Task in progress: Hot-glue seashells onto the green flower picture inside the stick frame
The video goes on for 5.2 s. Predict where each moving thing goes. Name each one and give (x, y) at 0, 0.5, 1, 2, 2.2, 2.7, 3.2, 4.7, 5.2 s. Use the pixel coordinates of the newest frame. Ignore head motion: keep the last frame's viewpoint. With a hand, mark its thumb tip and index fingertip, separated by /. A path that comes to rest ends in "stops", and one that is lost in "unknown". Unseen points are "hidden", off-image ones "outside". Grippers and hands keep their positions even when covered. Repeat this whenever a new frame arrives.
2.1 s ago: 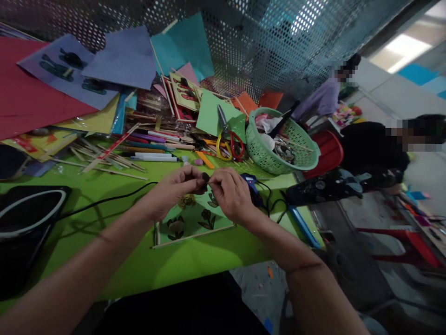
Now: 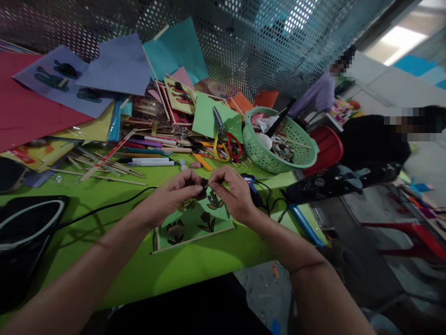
small grey-white seashell: (202, 188) (203, 189) (204, 189) (202, 187) (204, 190) (202, 198) (195, 182) (189, 200) (189, 201)
left hand: (205, 187)/(201, 187) (206, 188)/(201, 188) (205, 188)/(201, 188) (205, 191)/(208, 183) (209, 195)/(209, 188) (209, 195)/(209, 192) (198, 184)/(197, 179) (189, 194)/(186, 197) (188, 207)/(189, 201)
right hand: (210, 182)/(212, 185) (213, 179)/(215, 182) (217, 175)/(218, 178) (291, 198)/(296, 199) (301, 223)/(305, 220) (292, 291)/(279, 272) (285, 261)/(276, 241) (276, 236)/(277, 233) (260, 234)/(260, 233)

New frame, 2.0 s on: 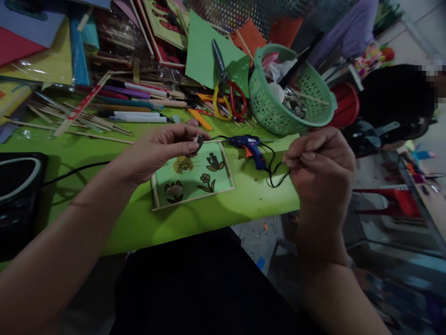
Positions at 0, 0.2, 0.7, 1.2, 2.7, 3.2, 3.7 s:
small grey-white seashell: (198, 142) (200, 146) (199, 157) (190, 136) (184, 160) stops
left hand: (201, 146)/(205, 138) (206, 152)/(207, 145) (206, 153)/(207, 151) (192, 138)/(192, 133) (184, 153)/(181, 157) (184, 167)/(185, 161) (185, 166)/(183, 161)
right hand: (307, 149)/(311, 151) (307, 180)/(312, 176) (284, 238)/(274, 225) (280, 216)/(274, 200) (274, 195)/(276, 192) (259, 193)/(259, 192) (257, 194)/(256, 192)

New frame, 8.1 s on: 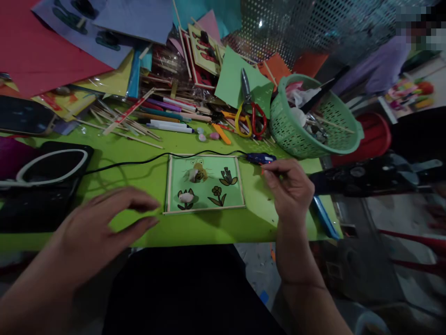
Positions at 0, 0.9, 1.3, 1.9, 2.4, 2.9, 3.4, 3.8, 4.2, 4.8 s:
small grey-white seashell: (193, 174) (193, 173) (192, 168) (180, 149) (183, 152) (188, 156) stops
blue hot glue gun: (263, 159) (263, 159) (267, 161) (266, 160) (275, 133) (249, 157) (242, 161) (239, 162) stops
left hand: (162, 206)/(163, 196) (193, 181)/(195, 170) (193, 173)/(190, 161) (183, 161)/(185, 142) (182, 162)/(185, 141) (188, 164)/(190, 147) (190, 167)/(192, 150) stops
right hand: (264, 171)/(264, 169) (273, 176)/(272, 173) (274, 169)/(276, 164) (270, 176)/(272, 169) (263, 156)/(260, 150) (244, 164)/(238, 170) (234, 170)/(230, 174) (229, 172)/(228, 173) stops

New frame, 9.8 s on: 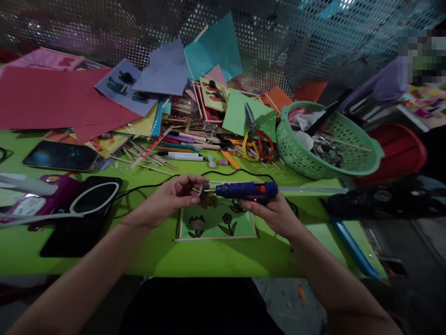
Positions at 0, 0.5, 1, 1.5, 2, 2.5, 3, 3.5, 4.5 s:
small grey-white seashell: (204, 190) (204, 188) (204, 188) (204, 189) (203, 191) (204, 192) (203, 190) (203, 189) (205, 200)
blue hot glue gun: (251, 192) (249, 194) (249, 195) (250, 194) (252, 192) (253, 189) (251, 191) (250, 192) (290, 184)
left hand: (203, 200)/(206, 182) (202, 199)/(206, 180) (203, 198)/(205, 181) (202, 199)/(205, 181) (203, 200)/(205, 182) (203, 201)/(206, 183) (202, 199)/(206, 180) (203, 199)/(205, 181) (199, 208)/(205, 194)
right hand: (240, 203)/(241, 201) (240, 207)/(238, 199) (239, 208)/(239, 197) (239, 206)/(241, 199) (241, 204)/(241, 200) (241, 201)/(243, 200) (241, 203)/(242, 200) (241, 205)/(240, 201) (270, 195)/(268, 193)

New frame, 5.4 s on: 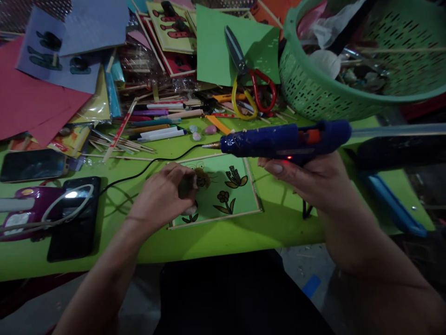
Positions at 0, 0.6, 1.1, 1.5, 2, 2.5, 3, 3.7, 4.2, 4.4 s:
blue hot glue gun: (291, 143) (292, 143) (290, 141) (291, 142) (295, 136) (293, 129) (301, 147) (298, 152) (292, 154) (291, 155)
left hand: (190, 190)/(193, 176) (190, 188)/(193, 177) (190, 189)/(192, 177) (191, 189)/(193, 174) (189, 185)/(195, 180) (188, 186)/(195, 180) (181, 184)/(187, 174) (181, 184)/(188, 177) (180, 183)/(188, 178) (183, 186)/(190, 179)
right hand: (260, 168)/(261, 161) (262, 167)/(260, 159) (263, 166)/(259, 159) (262, 164)/(259, 158) (263, 160)/(262, 153) (271, 148)/(271, 155) (291, 163)/(300, 166) (291, 162)/(291, 158) (292, 164)/(297, 167) (300, 164)/(307, 169)

